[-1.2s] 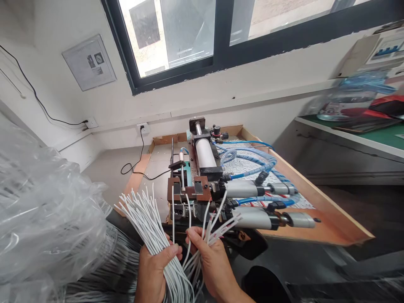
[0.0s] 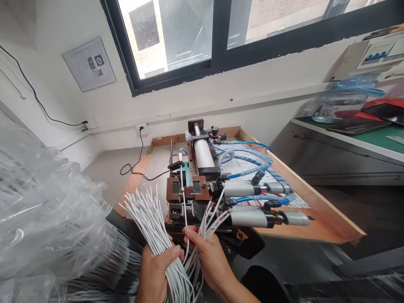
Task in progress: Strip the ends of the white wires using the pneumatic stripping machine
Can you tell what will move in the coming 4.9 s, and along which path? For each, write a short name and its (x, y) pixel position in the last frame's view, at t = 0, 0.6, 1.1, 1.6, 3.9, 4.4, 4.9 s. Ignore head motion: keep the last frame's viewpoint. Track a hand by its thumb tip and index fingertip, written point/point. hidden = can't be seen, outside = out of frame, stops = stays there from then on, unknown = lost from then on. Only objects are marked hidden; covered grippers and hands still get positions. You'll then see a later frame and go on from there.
bundle of white wires: (156, 236) (149, 240) (151, 243) (156, 241) (151, 243) (150, 247) (158, 246)
bunch of stripped white wires: (206, 231) (202, 251) (196, 282) (193, 298) outside stops
left hand: (179, 246)/(171, 240) (170, 244)/(164, 239) (173, 249)/(172, 242) (178, 256)/(175, 248) (175, 255)/(171, 248) (175, 258)/(171, 254) (184, 262)/(179, 257)
right hand: (185, 228)/(186, 233) (186, 248)/(181, 258) (182, 281)/(184, 298) (181, 293)/(181, 302) unknown

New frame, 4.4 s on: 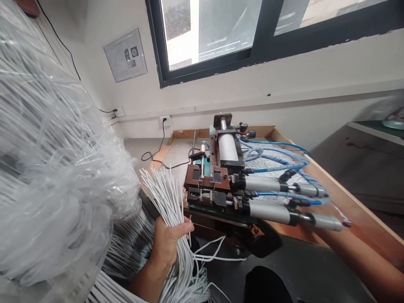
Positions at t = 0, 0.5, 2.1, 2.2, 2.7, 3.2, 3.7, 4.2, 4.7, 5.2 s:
bunch of stripped white wires: (207, 258) (207, 258) (207, 258) (207, 258) hidden hidden hidden hidden (215, 202) (228, 204)
left hand: (193, 225)/(189, 221) (200, 229)/(196, 224) (194, 223)/(190, 223) (189, 220)/(185, 215) (187, 210)/(184, 206) (188, 216)/(186, 215) (193, 229)/(189, 217) (187, 217)/(184, 217) (192, 221)/(188, 219) (191, 217)/(186, 217)

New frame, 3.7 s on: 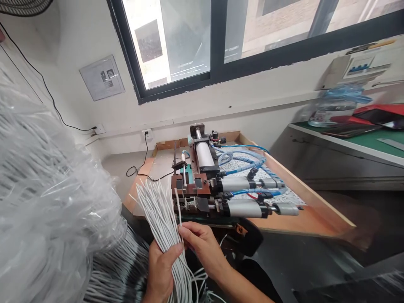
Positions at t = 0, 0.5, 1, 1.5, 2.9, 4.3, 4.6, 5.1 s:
bundle of white wires: (164, 231) (160, 225) (162, 225) (164, 225) (165, 225) (164, 226) (161, 225) (159, 223)
bunch of stripped white wires: hidden hidden (194, 211) (208, 211) (209, 211) (198, 211) (208, 212) (196, 218)
left hand: (182, 244)/(177, 232) (175, 232)/(172, 232) (180, 235)/(176, 234) (179, 231)/(174, 232) (183, 235)/(179, 235) (182, 234)/(179, 233) (178, 230)/(174, 230) (177, 229)/(174, 229)
right hand: (181, 227)/(177, 235) (188, 216)/(186, 224) (182, 219)/(181, 228) (190, 219)/(186, 227) (189, 219)/(188, 230) (184, 222)/(185, 233) (189, 220)/(191, 234) (181, 233)/(180, 236)

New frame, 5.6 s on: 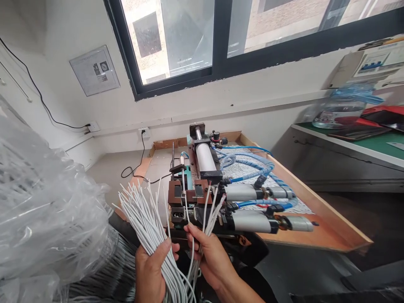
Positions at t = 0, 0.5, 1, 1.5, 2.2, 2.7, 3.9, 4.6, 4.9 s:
bundle of white wires: (153, 234) (158, 238) (157, 240) (158, 243) (157, 243) (153, 243) (152, 248) (152, 246) (155, 244)
bunch of stripped white wires: (209, 226) (206, 235) (211, 232) (209, 238) (208, 242) (211, 240) (220, 259) (204, 249) (197, 245)
left hand: (169, 239)/(165, 235) (179, 248)/(176, 240) (175, 247)/(170, 242) (181, 257)/(174, 251) (178, 256)/(172, 243) (170, 250)/(168, 246) (171, 254)/(169, 255) (169, 251)/(166, 242) (171, 250)/(168, 243)
right hand: (189, 223)/(184, 231) (183, 236)/(182, 245) (190, 230)/(189, 241) (186, 239)/(185, 248) (185, 241)/(184, 251) (188, 238)/(188, 249) (191, 262)/(192, 274) (196, 270)/(195, 261) (179, 253)/(176, 265)

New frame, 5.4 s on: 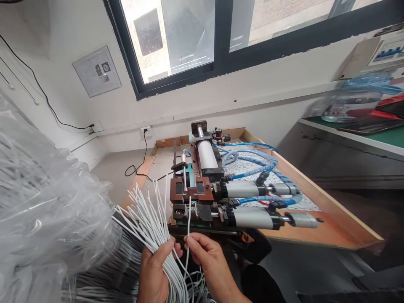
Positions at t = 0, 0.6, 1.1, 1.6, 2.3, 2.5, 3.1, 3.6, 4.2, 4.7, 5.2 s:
bundle of white wires: (155, 236) (158, 237) (158, 243) (160, 248) (155, 244) (156, 246) (158, 246) (158, 245) (161, 249) (165, 250) (166, 250)
bunch of stripped white wires: (189, 234) (188, 228) (212, 231) (196, 231) (221, 241) (216, 236) (214, 241) (217, 241) (201, 234) (212, 238) (217, 234)
left hand: (173, 240)/(171, 237) (179, 243)/(174, 241) (176, 246)/(175, 247) (180, 252)/(177, 245) (171, 245)/(171, 247) (174, 248)/(171, 247) (176, 250)/(173, 247) (177, 249)/(172, 245) (180, 253)/(174, 244) (182, 255)/(180, 248) (186, 255)/(184, 251)
right hand: (187, 236)/(184, 244) (188, 225)/(184, 233) (189, 230)/(186, 239) (180, 232)/(176, 241) (193, 242)/(189, 250) (190, 236)/(186, 238) (192, 238)/(187, 244) (193, 237)/(189, 244) (180, 236)/(178, 243) (190, 237)/(186, 239) (195, 230)/(192, 236)

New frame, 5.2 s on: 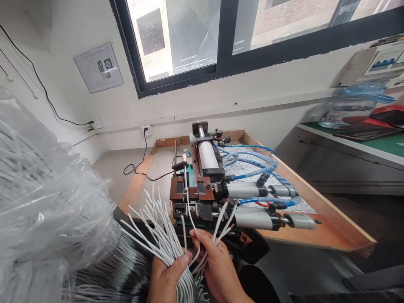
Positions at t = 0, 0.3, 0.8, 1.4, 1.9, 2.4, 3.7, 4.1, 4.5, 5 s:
bundle of white wires: (167, 248) (164, 245) (159, 243) (158, 242) (155, 236) (157, 234) (159, 235) stops
bunch of stripped white wires: (218, 233) (214, 229) (216, 231) (205, 233) (212, 223) (202, 242) (211, 223) (204, 233) (210, 227) (207, 236)
left hand: (187, 254)/(184, 250) (183, 252)/(181, 251) (176, 245)/(173, 243) (178, 248)/(174, 244) (174, 239)/(166, 234) (176, 237)/(172, 230) (177, 237)/(172, 234) (183, 244)/(177, 240) (177, 237)/(170, 233) (179, 240)/(176, 236)
right hand: (196, 229)/(192, 235) (192, 229)/(187, 237) (191, 229)/(190, 235) (181, 237)/(180, 250) (190, 219)/(189, 226) (179, 246)/(178, 246) (191, 220)/(191, 229) (184, 232)/(184, 242) (190, 223)/(190, 228) (185, 233)/(185, 243)

